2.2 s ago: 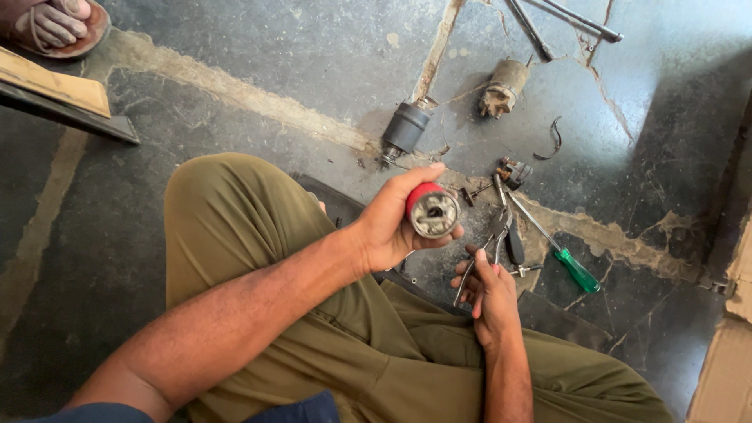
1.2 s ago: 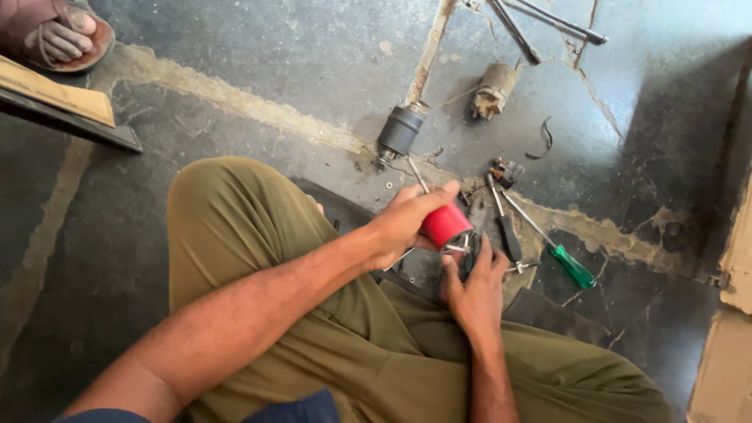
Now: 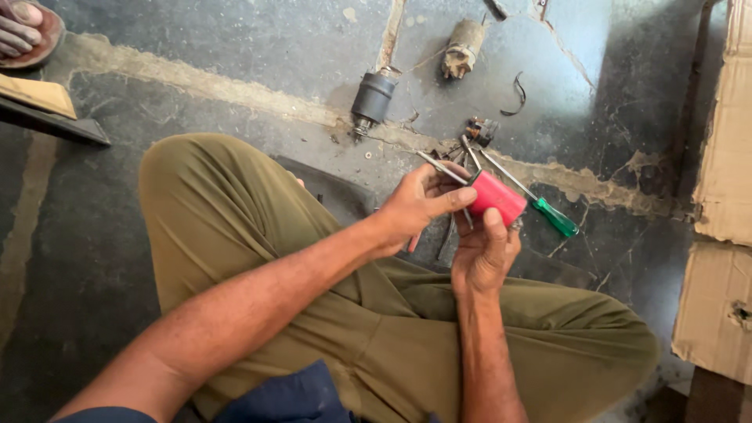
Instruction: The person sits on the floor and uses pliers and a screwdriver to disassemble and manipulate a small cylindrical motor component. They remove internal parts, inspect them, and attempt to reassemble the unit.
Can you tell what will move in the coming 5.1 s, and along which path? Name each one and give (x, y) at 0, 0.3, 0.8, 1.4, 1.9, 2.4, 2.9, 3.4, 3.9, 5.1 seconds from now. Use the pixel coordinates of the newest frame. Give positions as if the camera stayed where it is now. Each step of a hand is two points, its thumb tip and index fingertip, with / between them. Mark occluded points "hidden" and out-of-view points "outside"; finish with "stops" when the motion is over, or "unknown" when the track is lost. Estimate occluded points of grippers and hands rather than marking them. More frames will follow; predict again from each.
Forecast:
red cylindrical motor housing: (495, 200) (466, 221) (470, 242) (458, 222) (459, 220) (437, 192) (427, 195) (422, 189) (417, 190) (440, 208)
red-handled pliers: (447, 233) (447, 233) (447, 233) (447, 233) (447, 233) (447, 233) (447, 233) (447, 233) (461, 198) (474, 192)
long metal rod: (443, 169) (462, 187) (458, 220) (442, 175) (450, 161) (424, 141) (356, 139) (356, 139) hidden hidden
left hand: (465, 188)/(464, 174) (472, 212)/(476, 195) (473, 234)/(480, 227) (453, 170)/(458, 183) (453, 166)/(461, 168) (426, 143)/(424, 138) (407, 199)/(435, 171) (408, 209)/(426, 172) (358, 153)/(366, 129) (376, 159)/(375, 146)
right hand: (494, 215)/(494, 193) (501, 219)/(473, 193) (511, 230)/(460, 223) (500, 206)/(448, 209) (498, 209)/(451, 212) (463, 199)/(444, 216) (420, 197)/(443, 210) (411, 228)/(454, 207) (446, 214)/(463, 205) (427, 218)/(450, 188)

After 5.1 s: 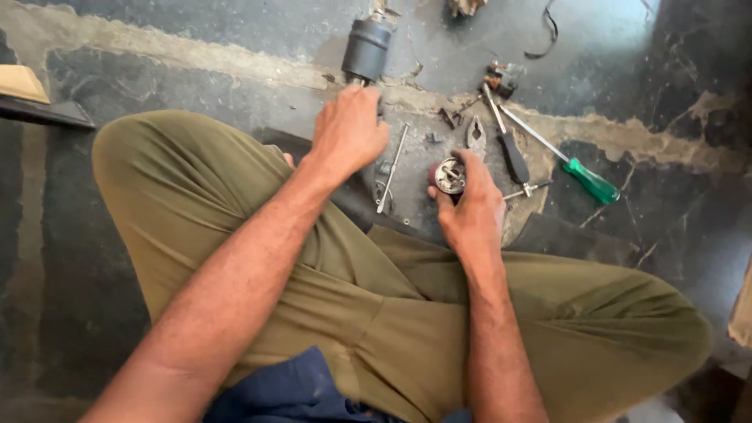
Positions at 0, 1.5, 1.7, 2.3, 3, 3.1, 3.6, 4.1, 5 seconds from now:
red cylindrical motor housing: (448, 176) (427, 159) stops
red-handled pliers: (475, 141) (475, 141) (475, 141) (469, 181) (511, 173) (515, 172) (521, 181) (518, 183) (587, 221)
long metal rod: (392, 168) (392, 168) (392, 168) (392, 168) (410, 104) (426, 94) (449, 120) (457, 133) (446, 162)
left hand: (374, 122)/(372, 107) (431, 145)/(425, 128) (397, 127)/(384, 113) (391, 153)/(389, 139) (406, 101)/(404, 94) (418, 95)/(418, 73) (432, 125)/(442, 100) (440, 134)/(450, 119) (435, 152)/(451, 131)
right hand: (433, 188)/(458, 152) (455, 194)/(485, 179) (458, 196)/(495, 180) (451, 204)/(486, 187) (509, 176)/(486, 162) (505, 173)/(490, 157) (496, 176)/(488, 161) (494, 175)/(489, 161) (509, 208)/(579, 158)

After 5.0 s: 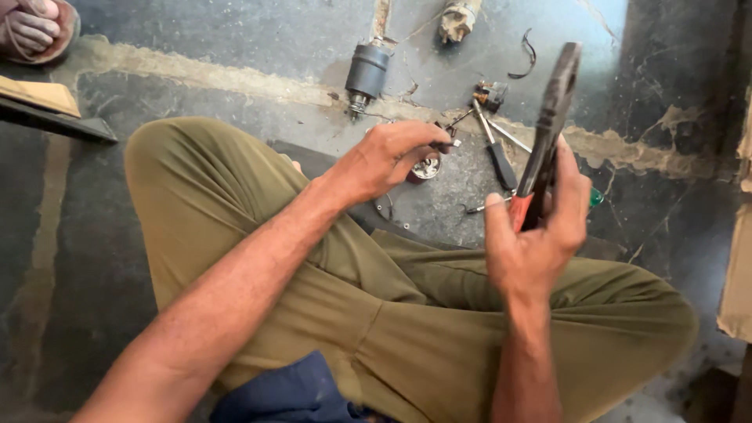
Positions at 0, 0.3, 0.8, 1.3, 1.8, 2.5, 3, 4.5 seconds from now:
red-handled pliers: (545, 139) (461, 148) (467, 138) (503, 166) (534, 165) (518, 163) (516, 162) (479, 142)
long metal rod: (442, 147) (422, 145) (414, 140) (404, 121) (402, 95) (451, 94) (452, 118) (448, 136)
left hand: (432, 155)/(445, 134) (425, 149)/(439, 131) (427, 146)/(441, 128) (422, 125)/(434, 108) (419, 112)/(422, 101) (433, 135)/(442, 116) (435, 146)/(443, 128) (432, 154)/(448, 133)
right hand: (500, 199)/(556, 148) (466, 206)/(489, 141) (475, 204)/(495, 132) (500, 199)/(539, 118) (492, 206)/(533, 166) (485, 198)/(506, 164) (481, 202)/(512, 162) (464, 196)/(507, 134)

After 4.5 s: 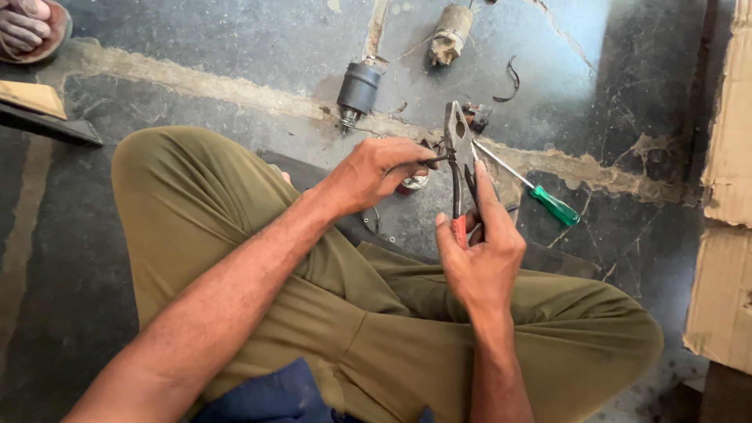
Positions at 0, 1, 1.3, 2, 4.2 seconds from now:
red cylindrical motor housing: (411, 182) (411, 182) (411, 182) (411, 182) (252, 255)
red-handled pliers: (462, 165) (463, 165) (464, 166) (546, 218) hidden
long metal rod: (431, 161) (434, 162) (434, 162) (433, 159) (398, 84)
left hand: (417, 173)/(433, 154) (420, 175)/(435, 154) (418, 174)/(434, 155) (418, 168)/(429, 151) (267, 219)/(274, 178)
right hand: (446, 215)/(487, 159) (448, 220)/(488, 165) (446, 221)/(489, 166) (487, 224)/(565, 150) unknown

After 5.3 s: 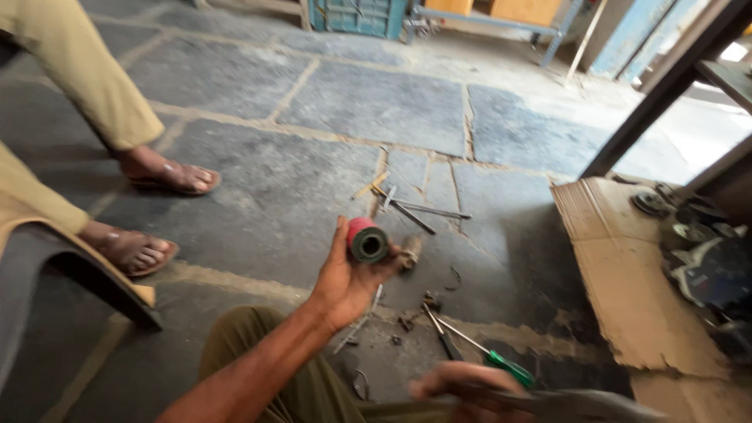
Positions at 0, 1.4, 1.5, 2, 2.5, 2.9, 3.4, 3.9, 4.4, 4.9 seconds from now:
red cylindrical motor housing: (367, 240) (359, 295) (366, 302) (378, 307) (390, 313) (349, 287) (367, 305) (375, 312) (367, 312) (378, 312)
red-handled pliers: (552, 403) (412, 341) (412, 350) stops
green ring gasket: hidden hidden hidden hidden hidden (416, 347) (413, 335) (408, 334) (422, 341) (494, 327)
left hand: (335, 222)/(377, 237) (346, 281)/(347, 279) (357, 289)/(357, 287) (383, 275)/(373, 270) (386, 292)/(376, 282) (328, 273)/(352, 280) (349, 285)/(376, 300) (366, 292)/(382, 306) (365, 295)/(375, 308) (368, 295)/(386, 311)
right hand: (478, 400)/(439, 376) (405, 364)/(422, 354) (399, 355)/(412, 345) (358, 285)/(364, 290) (379, 296)/(379, 300) (422, 350)/(417, 352) (418, 340)/(418, 341) (413, 341)/(414, 343) (432, 345)/(431, 345) (431, 334)/(432, 327)

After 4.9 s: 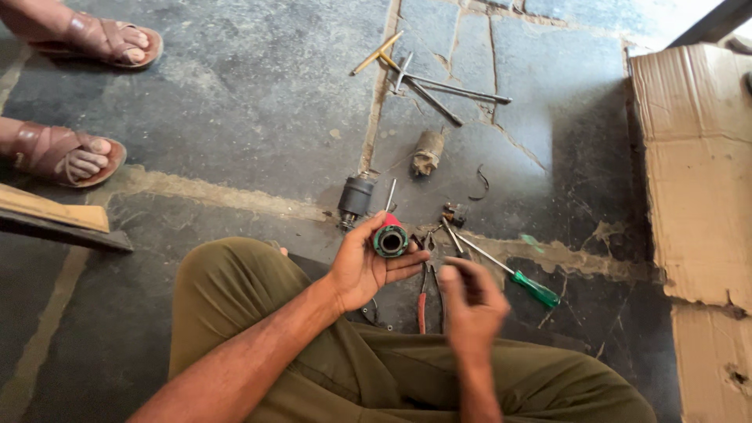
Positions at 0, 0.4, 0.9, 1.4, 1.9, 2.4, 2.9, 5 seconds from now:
red cylindrical motor housing: (389, 236) (400, 251) (354, 221) (349, 157) (353, 182) (366, 189) (373, 224) hidden
left hand: (377, 215)/(400, 234) (393, 234)/(412, 246) (347, 198)/(367, 214) (371, 181)/(344, 144) (381, 199)/(362, 168) (399, 203)/(374, 172) (380, 241)/(374, 210) unknown
right hand: (454, 267)/(456, 257) (419, 269)/(427, 258) (456, 271)/(462, 267) (374, 302)/(382, 271) (374, 286)/(367, 267) (384, 284)/(379, 266) (435, 263)/(441, 250) unknown

